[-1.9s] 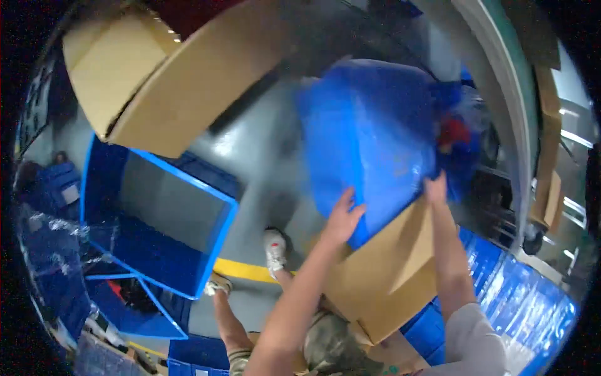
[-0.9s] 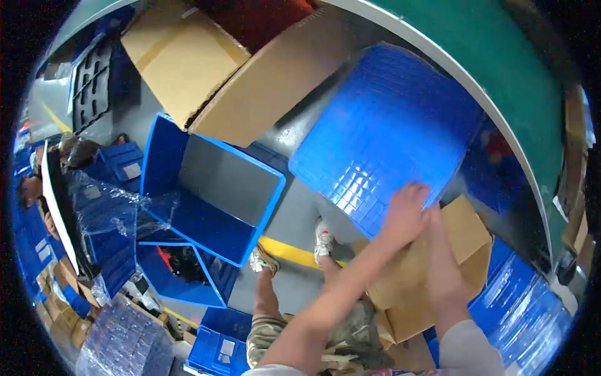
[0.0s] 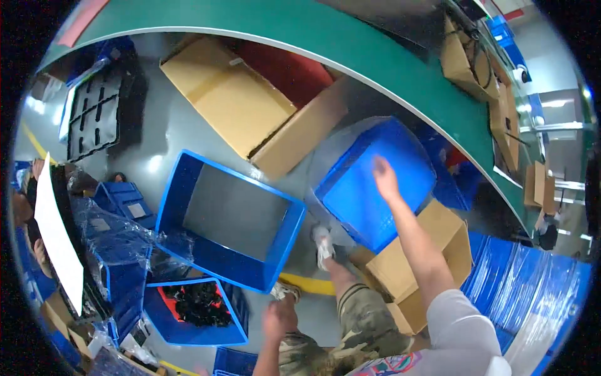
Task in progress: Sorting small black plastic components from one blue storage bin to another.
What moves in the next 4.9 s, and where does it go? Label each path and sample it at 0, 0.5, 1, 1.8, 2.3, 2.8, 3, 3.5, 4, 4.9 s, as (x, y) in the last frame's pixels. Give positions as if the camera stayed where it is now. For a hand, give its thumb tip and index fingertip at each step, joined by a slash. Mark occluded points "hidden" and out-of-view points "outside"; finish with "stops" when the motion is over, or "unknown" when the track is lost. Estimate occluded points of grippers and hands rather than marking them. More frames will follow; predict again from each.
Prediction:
red foam sheet: (286, 70) (275, 71) (190, 126) (430, 208) (382, 200) (383, 183) (380, 192) (384, 209) (337, 227) (337, 278)
large cardboard box: (258, 103) (258, 103) (253, 109) (245, 119) (247, 124) (262, 123) (262, 123) (262, 123) (262, 123) (228, 126)
left hand: (279, 317)/(274, 306) (312, 326)/(308, 322) (246, 173)/(225, 162) (267, 140)/(269, 112) (266, 119)/(277, 103) (288, 286)/(282, 271) (307, 315)/(299, 304) (315, 322)/(308, 316) (318, 330)/(311, 325) (322, 259)/(315, 252)
right hand: (368, 170)/(372, 160) (300, 76)/(309, 63) (226, 173)/(206, 154) (437, 273)/(434, 263) (367, 265)/(359, 256) (372, 217)/(365, 203) (372, 168)/(363, 154) (380, 185)/(377, 180) (361, 208)/(347, 204) (308, 140)/(270, 123)

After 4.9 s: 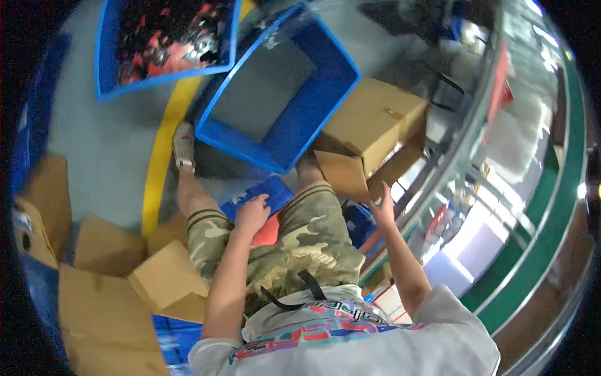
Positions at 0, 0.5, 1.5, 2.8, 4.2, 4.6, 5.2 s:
red foam sheet: (267, 230) (295, 224) (270, 219) (269, 172) (280, 185) stops
large cardboard box: (374, 136) (378, 131) (372, 133) (381, 131) (376, 134) (376, 138) (357, 167)
left hand: (267, 206)/(265, 195) (284, 220)/(280, 215) (247, 219)/(247, 218) (255, 167)/(250, 154) (267, 151)/(268, 145) stops
right hand: (369, 200)/(383, 180) (377, 169)/(385, 160) (372, 174)/(378, 166) (356, 152)/(366, 151) (360, 168)/(364, 166) (344, 178)/(348, 179) (347, 202)/(352, 203)

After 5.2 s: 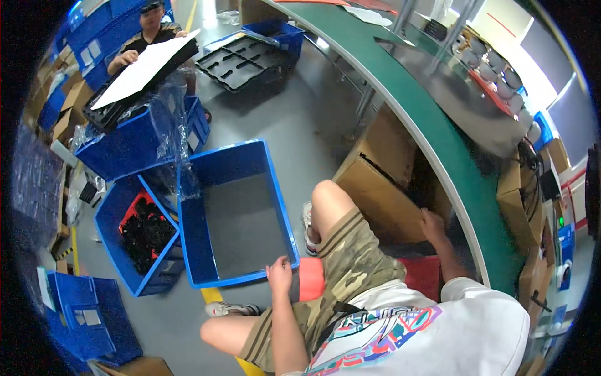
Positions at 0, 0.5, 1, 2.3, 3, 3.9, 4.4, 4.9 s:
large cardboard box: (390, 183) (392, 185) (395, 199) (399, 190) stops
empty blue bin: (238, 214) (235, 213) (236, 215) (240, 232) (252, 230) (253, 238) (245, 226) (244, 229)
left hand: (286, 262)/(286, 258) (287, 262)/(286, 257) (288, 266)/(288, 262) (303, 280)/(301, 276) (200, 276)/(189, 265) (181, 253)/(179, 249) (189, 295)/(186, 289) (238, 275)/(232, 273)
right hand: (417, 218)/(421, 212) (413, 226)/(417, 216) (405, 255)/(406, 245) (312, 290)/(300, 285) (298, 262)/(291, 263) (300, 246)/(306, 241) (296, 213)/(302, 205) (299, 218)/(304, 211)

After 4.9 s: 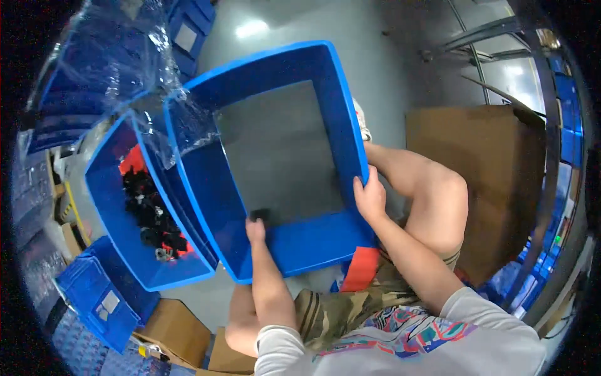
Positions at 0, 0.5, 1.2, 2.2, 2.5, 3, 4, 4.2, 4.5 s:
empty blue bin: (270, 160) (271, 157) (275, 154) (284, 148) (275, 151) (285, 146) (274, 164) (278, 184) (278, 184)
black liner sheet: (280, 153) (280, 153) (280, 153) (280, 153) (280, 153) (286, 150) (290, 167) (312, 158) (334, 163)
left hand: (260, 218)/(251, 212) (265, 213)/(249, 212) (261, 212)/(248, 212) (269, 215)/(270, 219) (258, 222)/(247, 221) (258, 218)/(258, 224) (281, 240)/(278, 238) (332, 249)/(320, 238) (365, 267)/(358, 249)
right hand: (359, 178)/(367, 166) (363, 178)/(372, 168) (364, 178)/(371, 167) (370, 181)/(378, 171) (359, 180)/(367, 171) (362, 179)/(369, 170) (357, 183)/(370, 159) (335, 231)/(347, 193) (385, 212)/(382, 198)

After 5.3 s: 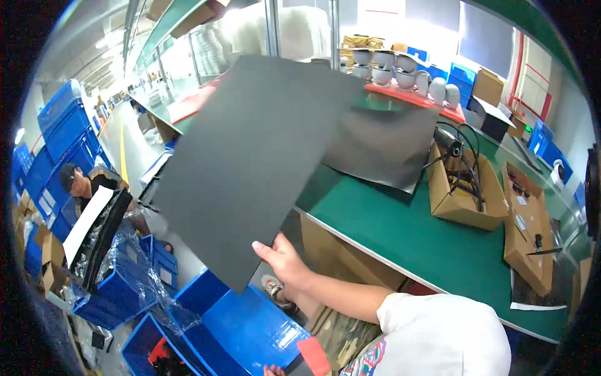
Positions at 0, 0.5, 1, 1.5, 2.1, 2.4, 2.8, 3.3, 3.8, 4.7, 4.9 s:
empty blue bin: (244, 324) (239, 328) (239, 326) (239, 325) (238, 327) (231, 310) (229, 315) (231, 315) (231, 315) (236, 315) (236, 317)
black liner sheet: (249, 164) (277, 171) (271, 159) (271, 159) (271, 159) (271, 159) hidden hidden hidden hidden hidden
blue bin of black parts: (158, 352) (158, 352) (158, 352) (158, 352) (158, 352) (158, 352) (158, 352) (175, 375) outside outside outside
right hand: (258, 237)/(254, 223) (251, 248)/(240, 264) (276, 233)/(269, 230) (316, 359)/(309, 360) (306, 355)/(302, 351) (292, 334)/(282, 326) (312, 353)/(308, 348) (321, 357)/(317, 355) (314, 356)/(308, 356) (278, 335)/(278, 337) (279, 339)/(279, 339)

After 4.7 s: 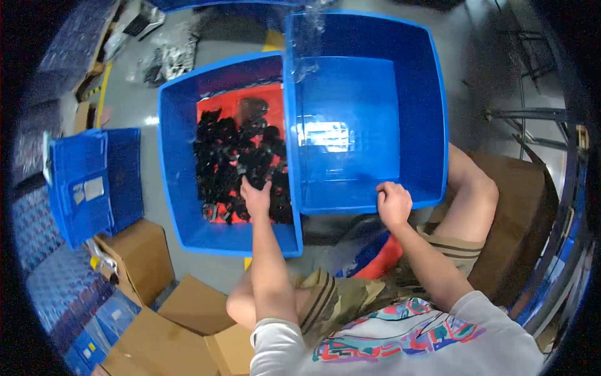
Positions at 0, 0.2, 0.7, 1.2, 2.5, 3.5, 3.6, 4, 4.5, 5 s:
empty blue bin: (366, 113) (365, 116) (360, 112) (361, 113) (351, 115) (358, 114) (359, 113) (356, 112) (359, 111) (363, 118)
small black plastic component: hidden (263, 185) (265, 206) (261, 206) (385, 159) stops
pair of small black plastic components: hidden hidden hidden hidden hidden (266, 213) (263, 212) (298, 193) (363, 143) (363, 143)
left hand: (269, 182)/(242, 175) (269, 192)/(250, 182) (276, 212)/(267, 205) (272, 210)/(259, 199) (262, 203)/(258, 198) (271, 216)/(260, 204) (267, 215)/(254, 205) (276, 202)/(282, 186) (292, 175)/(290, 167) (273, 212)/(254, 200)
right hand: (384, 190)/(381, 190) (381, 194)/(381, 194) (374, 187)/(373, 189) (367, 192)/(369, 191) (368, 197)/(369, 196) (370, 192)/(371, 192) (369, 191)/(372, 191) (366, 192)/(369, 191) (366, 195)/(368, 193) (374, 195)/(375, 195)

